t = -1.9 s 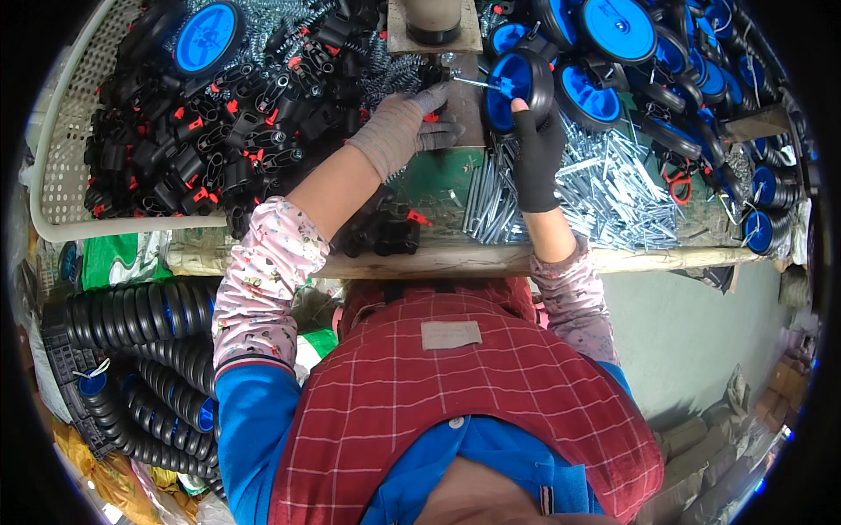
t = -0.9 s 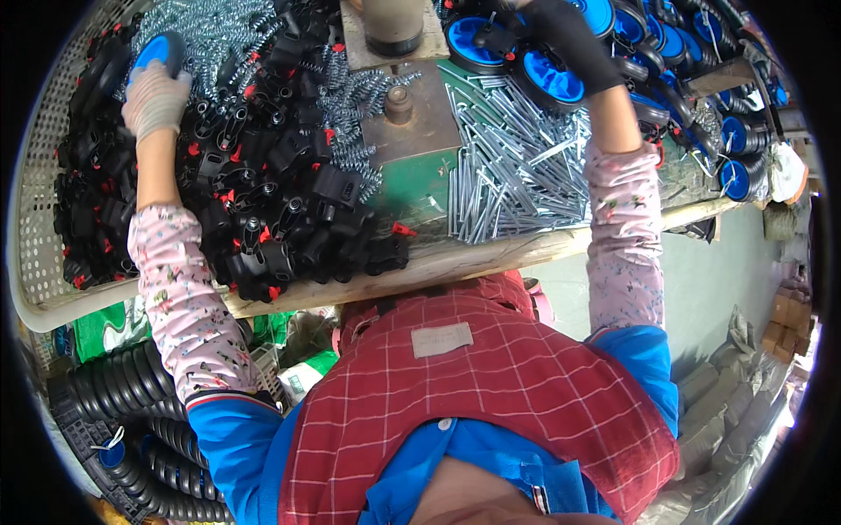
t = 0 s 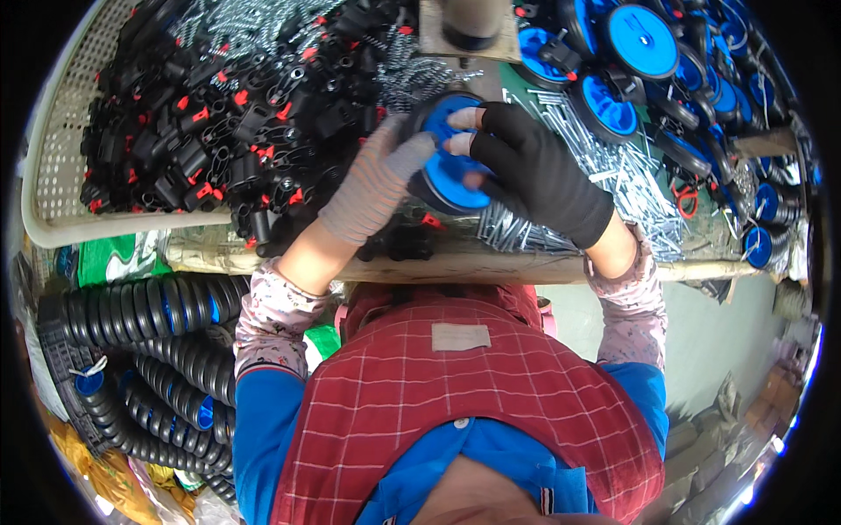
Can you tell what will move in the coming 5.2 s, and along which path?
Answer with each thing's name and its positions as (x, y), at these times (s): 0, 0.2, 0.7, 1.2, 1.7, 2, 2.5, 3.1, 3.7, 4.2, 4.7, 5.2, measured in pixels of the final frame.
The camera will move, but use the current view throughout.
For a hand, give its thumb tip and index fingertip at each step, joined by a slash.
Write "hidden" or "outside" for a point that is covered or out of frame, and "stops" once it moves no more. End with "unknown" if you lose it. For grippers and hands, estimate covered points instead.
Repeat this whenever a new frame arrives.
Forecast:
blue wheel with black tire: (453, 152) (439, 135) (551, 133) (524, 83) (547, 103) (500, 89) (545, 79) hidden hidden hidden hidden hidden
blue wheel with black tire: hidden hidden hidden hidden hidden hidden hidden (236, 38) (236, 57) (375, 129) (413, 133) (541, 131)
blue wheel with black tire: hidden hidden hidden hidden hidden hidden hidden (259, 47) (257, 76) (243, 71) stops
black plastic caster bracket with red tab: hidden hidden hidden (493, 157) (455, 91) (450, 83) (512, 98) hidden hidden hidden hidden hidden
steel axle pin: hidden hidden (523, 152) (518, 92) (502, 90) hidden hidden hidden hidden hidden hidden hidden
steel axle pin: hidden hidden hidden hidden hidden hidden hidden hidden hidden (442, 142) (486, 141) (516, 141)
left hand: (430, 130)/(440, 121) (403, 106)/(445, 109) (315, 43)/(345, 34) (503, 186)/(484, 150) (478, 95)/(465, 97) (478, 96)/(457, 101) outside (248, 56)/(224, 8) (230, 55)/(208, 41) (327, 129)/(329, 102) (351, 101)/(411, 100) (361, 179)/(378, 146)
right hand: (466, 181)/(450, 142) (474, 214)/(451, 140) (568, 154)/(578, 137) (548, 104)/(539, 88) (546, 113)/(553, 105) (480, 113)/(516, 80) (559, 66)/(569, 65) (557, 122)/(562, 121) (553, 110)/(550, 111) (473, 153)/(470, 138) (429, 216)/(393, 124) (566, 149)/(563, 140)

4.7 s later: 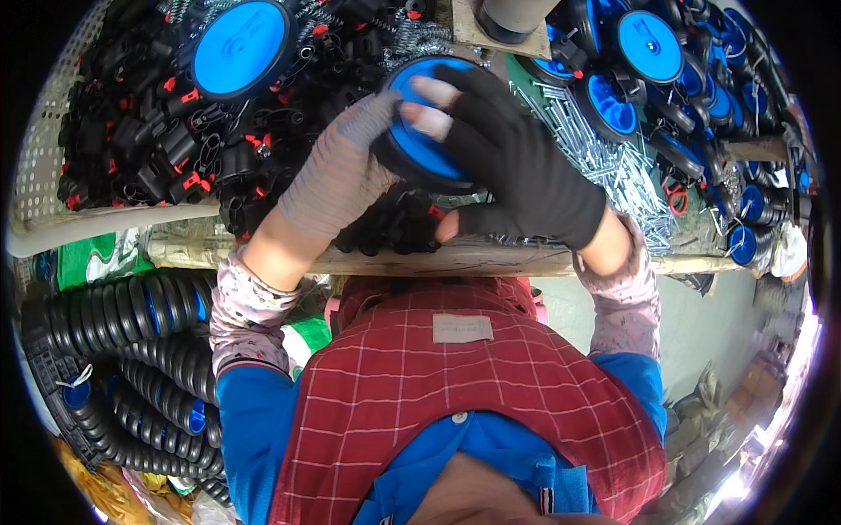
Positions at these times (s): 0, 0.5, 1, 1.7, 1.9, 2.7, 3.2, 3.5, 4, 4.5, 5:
blue wheel with black tire: (436, 123) (548, 126) (558, 96) (518, 73) (576, 60) hidden hidden hidden hidden hidden hidden
blue wheel with black tire: (242, 49) (242, 49) (242, 49) (242, 49) (241, 47) (475, 147) (464, 172) (500, 158) (557, 132) (561, 92) (535, 89)
black plastic caster bracket with red tab: hidden hidden (463, 84) (478, 86) (562, 58) hidden hidden hidden hidden hidden hidden
black plastic caster bracket with red tab: hidden hidden hidden hidden hidden hidden hidden hidden (400, 194) (461, 84) (469, 82)
steel axle pin: (498, 134) (522, 134) (519, 78) hidden hidden hidden hidden hidden hidden hidden hidden
steel axle pin: hidden hidden hidden hidden hidden (481, 148) (508, 137) (520, 132) (543, 123) (538, 66) (497, 74)
left hand: (373, 84)/(431, 88) (361, 168)/(380, 134) (477, 70)/(462, 71) (307, 68)/(276, 35) (237, 30)/(189, 15) (440, 131)/(441, 119) (445, 138)/(456, 129) (460, 182)/(466, 171) (413, 213)/(393, 179) (497, 93)/(470, 86) (501, 87)/(473, 83)
right hand: (446, 210)/(418, 113) (573, 146)/(568, 136) (562, 111)/(570, 97) (504, 100)/(535, 65) (616, 49)/(604, 50) (502, 153)/(502, 143) (458, 221)/(450, 97) (515, 203)/(519, 147) (563, 153)/(581, 126) (566, 108)/(570, 95) (513, 112)/(542, 86)

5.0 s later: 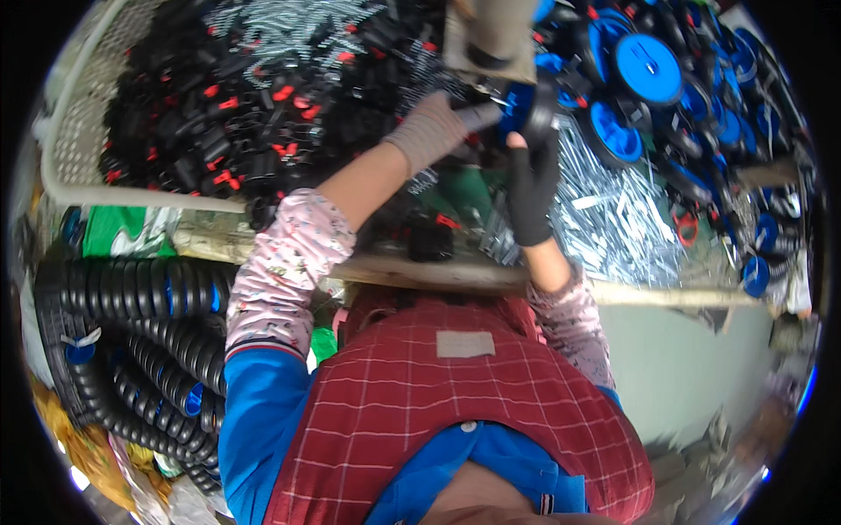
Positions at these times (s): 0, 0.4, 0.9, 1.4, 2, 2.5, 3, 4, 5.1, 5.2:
blue wheel with black tire: (528, 113) (526, 113) (642, 81) hidden hidden hidden hidden hidden hidden hidden
blue wheel with black tire: hidden hidden (206, 4) (242, 83) (395, 157) (418, 187) (552, 145) (534, 113) hidden hidden
blue wheel with black tire: hidden hidden (225, 18) (271, 94) (266, 89) (266, 89) (266, 89) (266, 89) (328, 75) (383, 101)
black plastic caster bracket with red tab: hidden hidden hidden hidden hidden hidden (393, 207) (472, 108) hidden hidden
steel axle pin: hidden hidden hidden hidden (473, 159) (521, 155) (551, 154) (504, 104) hidden hidden
left hand: (499, 112)/(478, 110) outside (207, 23)/(183, 5) (238, 68)/(233, 58) (340, 135)/(345, 115) (376, 164)/(414, 159) (381, 196)/(367, 163) (496, 108)/(473, 110) (301, 70)/(297, 62) (336, 106)/(334, 92)
right hand: (511, 136)/(541, 112) (509, 129)/(540, 103) (687, 95)/(671, 77) (611, 184)/(602, 170) (535, 141)/(528, 114) (445, 222)/(420, 175) (575, 163)/(570, 150) (518, 133)/(545, 112) (539, 163)/(545, 163) (539, 159)/(545, 161)

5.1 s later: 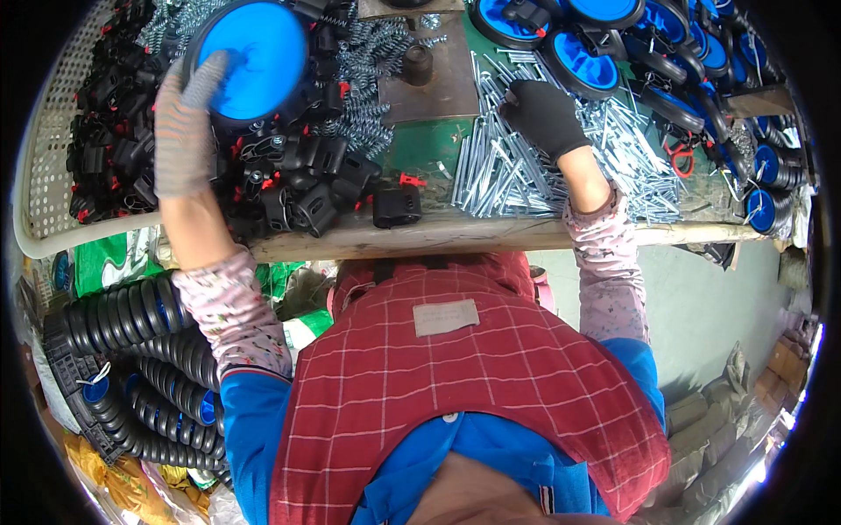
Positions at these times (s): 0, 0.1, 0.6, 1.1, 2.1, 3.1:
blue wheel with black tire: (250, 60) (310, 70) (405, 142) (504, 132) (481, 48) hidden
black plastic caster bracket with red tab: (396, 205) (396, 205) (399, 206) (402, 207) (415, 62) hidden
steel axle pin: hidden hidden hidden (470, 180) (444, 44) hidden
left hand: (223, 63)/(224, 56) (263, 88)/(265, 74) (374, 137)/(394, 121) (405, 224)/(409, 183) (426, 60)/(424, 67) (265, 249)/(231, 247)
right hand: (506, 104)/(514, 103) (506, 100)/(513, 101) (441, 124)/(429, 94) (510, 162)/(520, 126) (466, 70)/(487, 51) (427, 118)/(423, 101)

